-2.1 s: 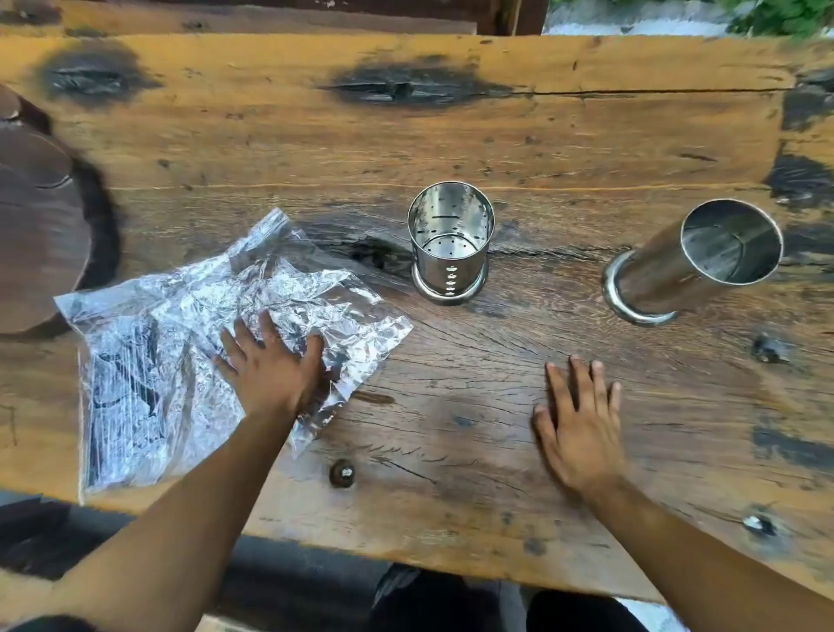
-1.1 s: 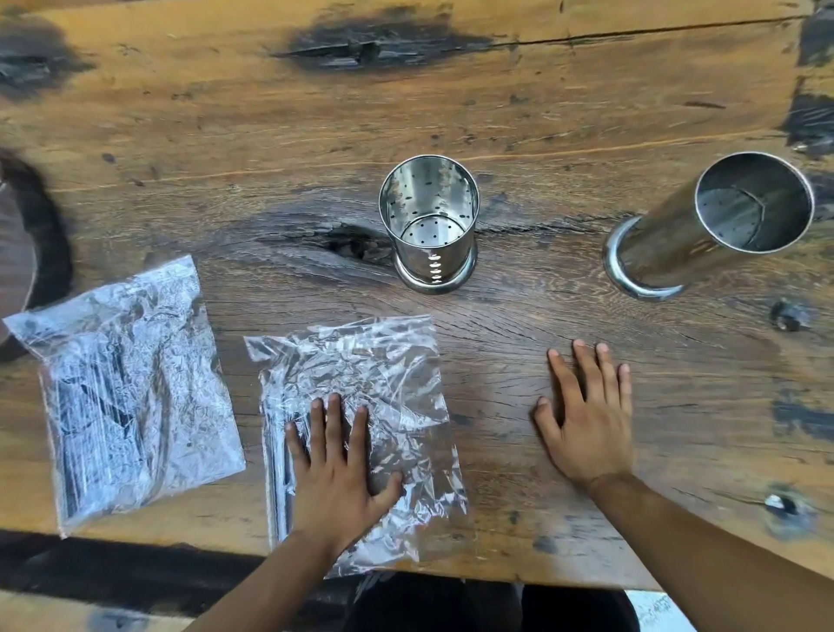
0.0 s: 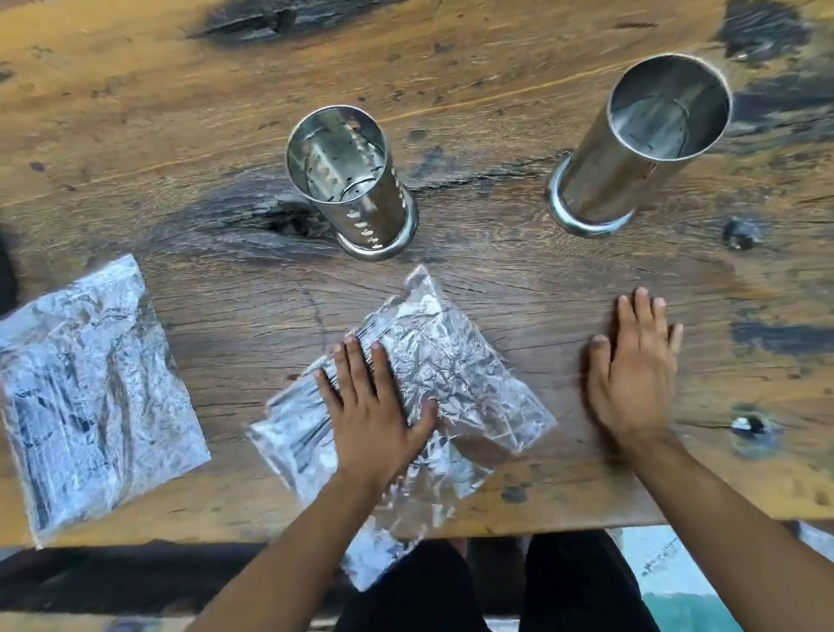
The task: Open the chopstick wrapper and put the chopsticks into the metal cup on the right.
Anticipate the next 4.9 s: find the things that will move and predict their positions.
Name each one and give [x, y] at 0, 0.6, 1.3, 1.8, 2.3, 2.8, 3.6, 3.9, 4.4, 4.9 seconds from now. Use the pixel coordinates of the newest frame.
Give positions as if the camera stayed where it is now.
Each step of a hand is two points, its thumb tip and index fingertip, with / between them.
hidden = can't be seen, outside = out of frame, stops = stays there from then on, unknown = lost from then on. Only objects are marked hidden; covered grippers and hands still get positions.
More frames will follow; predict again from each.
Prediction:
clear plastic bag: [397, 417] [449, 407] [447, 411] [439, 385] [454, 402] [452, 403] [452, 406] [453, 403] [465, 415] [464, 411]
bundle of wrapped dark chopsticks: [319, 391] [383, 348] [386, 349] [383, 347] [386, 349] [386, 348] [386, 350] [386, 348] [404, 343] [437, 335]
left hand: [430, 401]/[374, 344] [481, 402]/[455, 328] [487, 400]/[456, 326] [485, 401]/[456, 328] [486, 399]/[456, 328] [484, 403]/[456, 327] [484, 402]/[455, 327] [485, 402]/[454, 329] [472, 373]/[468, 315] [439, 345]/[424, 310]
right hand: [605, 338]/[632, 301] [554, 341]/[565, 329] [545, 347]/[548, 357] [594, 342]/[601, 354] [546, 379]/[574, 423] [593, 419]/[621, 452] [619, 470]/[643, 504] [667, 408]/[676, 446] [568, 353]/[558, 336] [550, 364]/[552, 347]

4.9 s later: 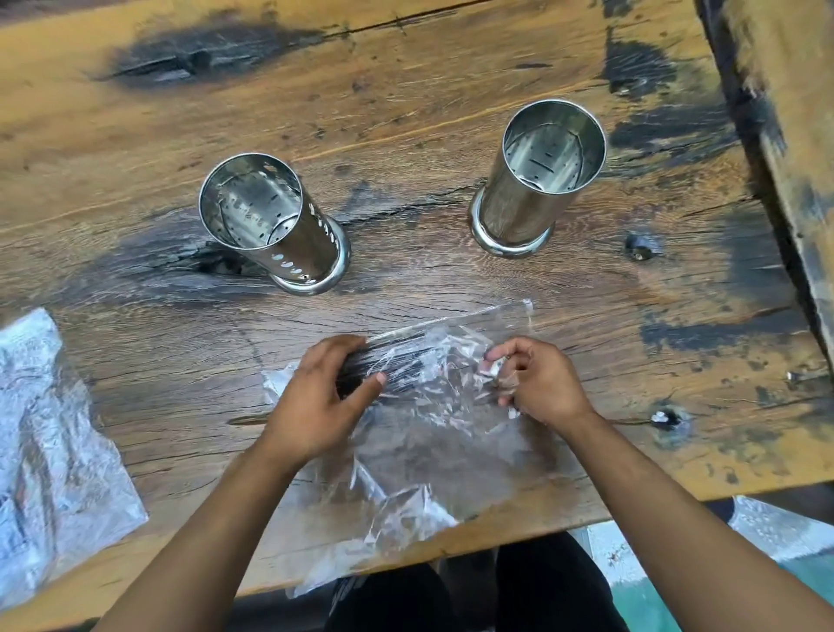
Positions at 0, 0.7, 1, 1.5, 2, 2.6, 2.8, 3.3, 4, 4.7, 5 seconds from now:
clear plastic bag: [410, 437] [388, 441] [395, 444] [386, 447] [381, 445] [381, 452] [388, 452] [394, 449] [382, 448] [409, 442] [374, 426]
bundle of wrapped dark chopsticks: [378, 365] [371, 377] [375, 376] [369, 388] [370, 387] [376, 387] [386, 387] [453, 403] [426, 394] [594, 417] [596, 382]
left hand: [380, 375]/[364, 341] [370, 408]/[352, 354] [368, 404]/[350, 356] [368, 403]/[359, 365] [354, 407]/[355, 369] [359, 396]/[357, 362] [372, 402]/[360, 359] [374, 399]/[363, 350] [373, 411]/[362, 352] [360, 401]/[339, 361] [339, 402]/[332, 407]
right hand: [490, 381]/[490, 365] [437, 385]/[418, 334] [431, 388]/[404, 329] [428, 370]/[409, 356] [426, 424]/[403, 380] [415, 395]/[404, 390] [421, 395]/[410, 379] [463, 432]/[469, 404] [429, 413]/[426, 398] [542, 415]/[549, 419] [550, 352]/[564, 372]

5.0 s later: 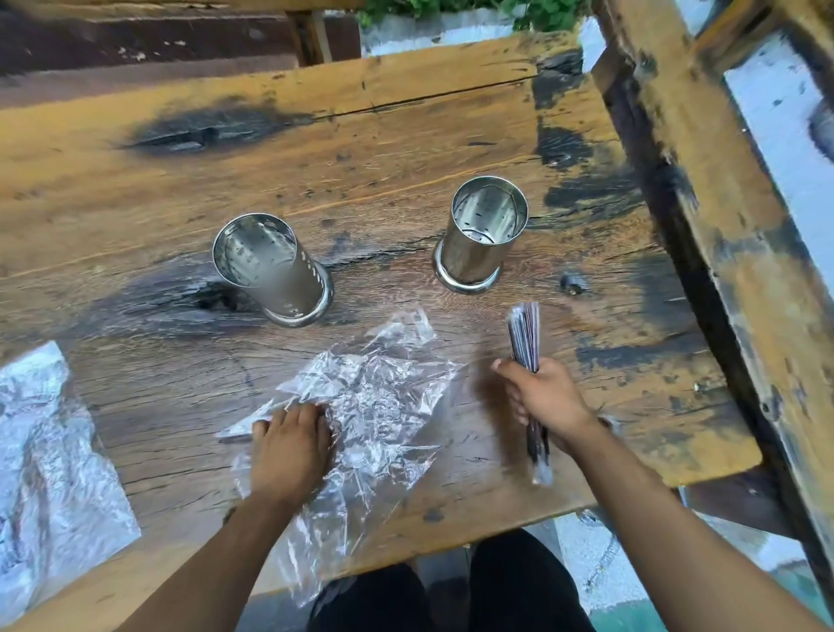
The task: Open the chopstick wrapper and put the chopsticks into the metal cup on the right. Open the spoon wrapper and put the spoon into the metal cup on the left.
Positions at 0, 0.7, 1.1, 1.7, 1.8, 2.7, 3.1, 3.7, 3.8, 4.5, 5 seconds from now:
clear plastic bag: [352, 437] [362, 420] [361, 419] [372, 412] [375, 415] [301, 450] [140, 359] [138, 283] [145, 283] stops
clear plastic bag: [50, 485] [50, 485] [50, 485] [50, 485] [50, 485] outside outside outside outside [191, 526] [303, 464]
bundle of wrapped dark chopsticks: [532, 391] [581, 191] [533, 177] [477, 203] stops
bundle of wrapped black spoons: outside outside outside outside outside outside outside outside outside [179, 490] [299, 420]
left hand: [322, 418]/[316, 425] [382, 415]/[358, 364] [390, 404]/[352, 354] [383, 385]/[347, 355] [378, 388]/[345, 359] [87, 505]/[39, 508] [105, 533]/[73, 528] [155, 565]/[120, 557] [165, 572]/[132, 562] [257, 510]/[217, 478] [345, 433]/[313, 391]
right hand: [496, 368]/[506, 383] [566, 164]/[565, 186] [513, 162]/[504, 174] [500, 280]/[535, 248] [474, 348]/[477, 322] [281, 484]/[263, 474] [91, 363]/[84, 358] [106, 340]/[105, 321] [115, 418]/[96, 407] [322, 521]/[312, 475] [411, 441]/[419, 415]

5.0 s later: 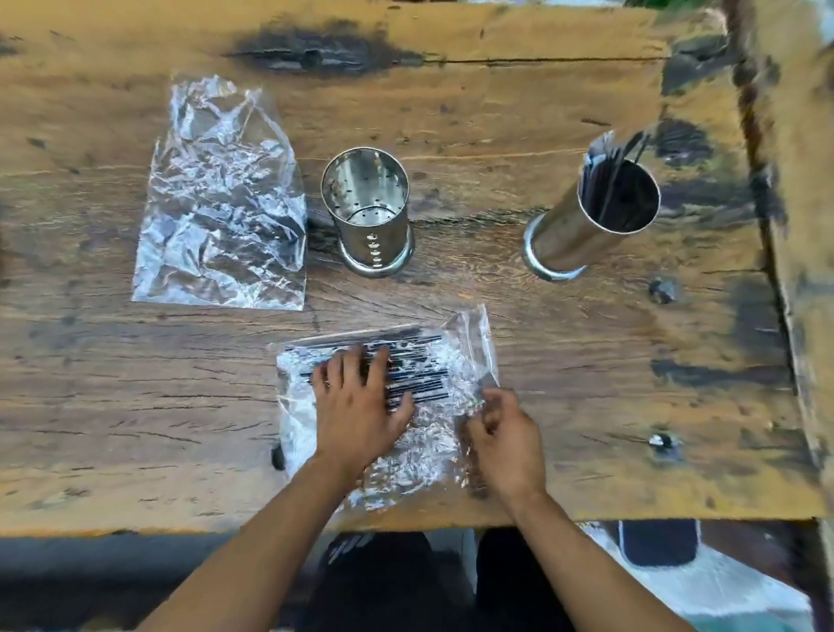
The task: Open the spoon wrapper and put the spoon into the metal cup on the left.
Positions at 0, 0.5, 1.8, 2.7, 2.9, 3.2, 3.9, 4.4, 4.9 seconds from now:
clear plastic bag: [388, 417] [404, 393] [430, 387] [448, 380] [449, 386] [464, 378] [461, 393] [452, 397] [439, 387]
bundle of wrapped black spoons: [375, 371] [382, 362] [385, 353] [392, 354] [396, 356] [400, 360] [397, 358] [397, 359] [405, 354]
left hand: [408, 394]/[380, 346] [419, 384]/[395, 331] [414, 386]/[393, 334] [412, 386]/[391, 334] [411, 385]/[391, 335] [411, 385]/[391, 335] [412, 386]/[392, 335] [413, 385]/[394, 335] [406, 377]/[384, 336]
right hand: [472, 416]/[482, 392] [470, 385]/[485, 375] [512, 362]/[520, 347] [492, 388]/[518, 415] [505, 422]/[530, 444] [527, 419]/[550, 437] [551, 424]/[576, 445] [504, 359]/[483, 347] [441, 379]/[433, 349]

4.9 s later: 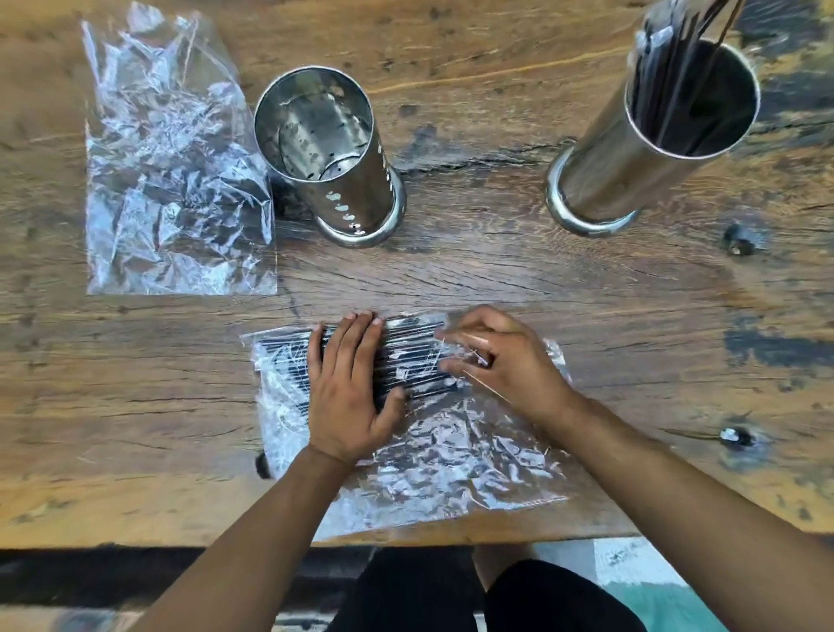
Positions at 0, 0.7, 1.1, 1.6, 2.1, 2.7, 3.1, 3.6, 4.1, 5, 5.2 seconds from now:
clear plastic bag: [407, 424] [387, 416] [382, 412] [382, 410] [382, 403] [388, 412] [399, 421] [399, 413] [397, 418] [364, 425] [327, 430]
bundle of wrapped black spoons: [371, 361] [356, 363] [358, 361] [367, 358] [369, 356] [388, 363] [418, 380] [461, 385] [452, 378] [478, 392] [489, 358]
left hand: [398, 373]/[373, 319] [389, 354]/[364, 318] [396, 360]/[367, 315] [286, 370]/[279, 314] [312, 387]/[273, 342] [321, 390]/[286, 339] [324, 391]/[294, 339] [330, 393]/[289, 339] [329, 391]/[288, 331] [401, 425]/[350, 342] [366, 420]/[296, 353]
right hand: [445, 369]/[434, 333] [434, 371]/[409, 331] [418, 395]/[411, 327] [431, 389]/[428, 322] [423, 347]/[409, 320] [417, 388]/[429, 353] [455, 414]/[446, 392] [479, 431]/[485, 407] [481, 417]/[489, 398] [509, 422]/[505, 393] [521, 397]/[524, 365]

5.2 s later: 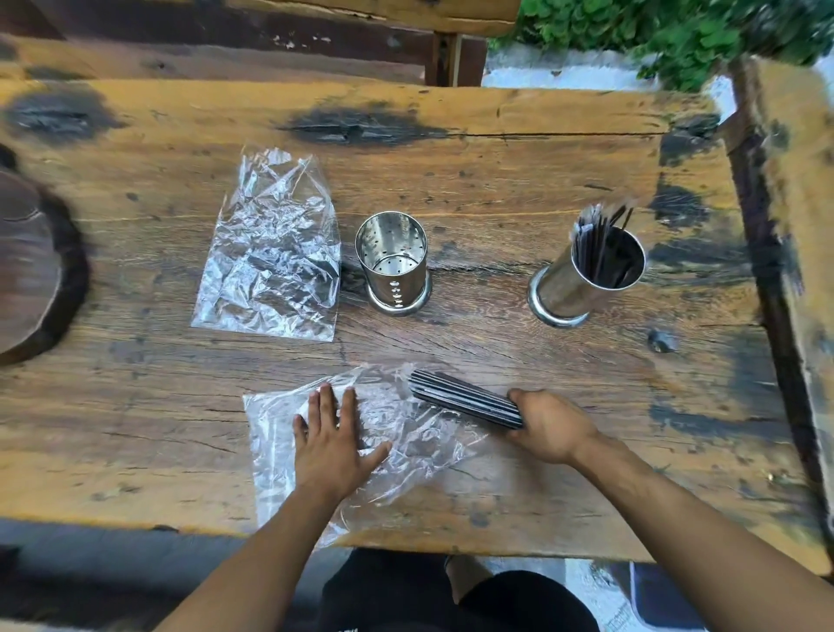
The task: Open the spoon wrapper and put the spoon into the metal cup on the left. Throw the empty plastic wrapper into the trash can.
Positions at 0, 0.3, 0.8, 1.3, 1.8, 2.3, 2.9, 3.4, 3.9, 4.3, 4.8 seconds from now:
clear plastic bag: [358, 446] [342, 441] [323, 444] [324, 443] [327, 441] [329, 442] [370, 452] [370, 483] [314, 421] [270, 369] [274, 332]
bundle of wrapped black spoons: [482, 404] [451, 307] [445, 240] [396, 248] [398, 240] stops
left hand: [389, 441]/[343, 385] [381, 436]/[328, 384] [361, 438]/[307, 386] [360, 439]/[303, 386] [365, 436]/[305, 385] [367, 435]/[306, 387] [362, 411]/[323, 405] [315, 446]/[303, 463] [244, 426]/[234, 442] [196, 360]/[189, 380] [184, 296]/[189, 315]
right hand: [503, 429]/[506, 409] [487, 344]/[496, 329] [478, 243]/[477, 240] [422, 242]/[425, 231] [381, 205]/[418, 190] [426, 154]/[411, 164] [458, 404]/[475, 427] [425, 440]/[439, 417] [366, 417]/[364, 420] [323, 359]/[323, 367] [345, 334]/[333, 340]

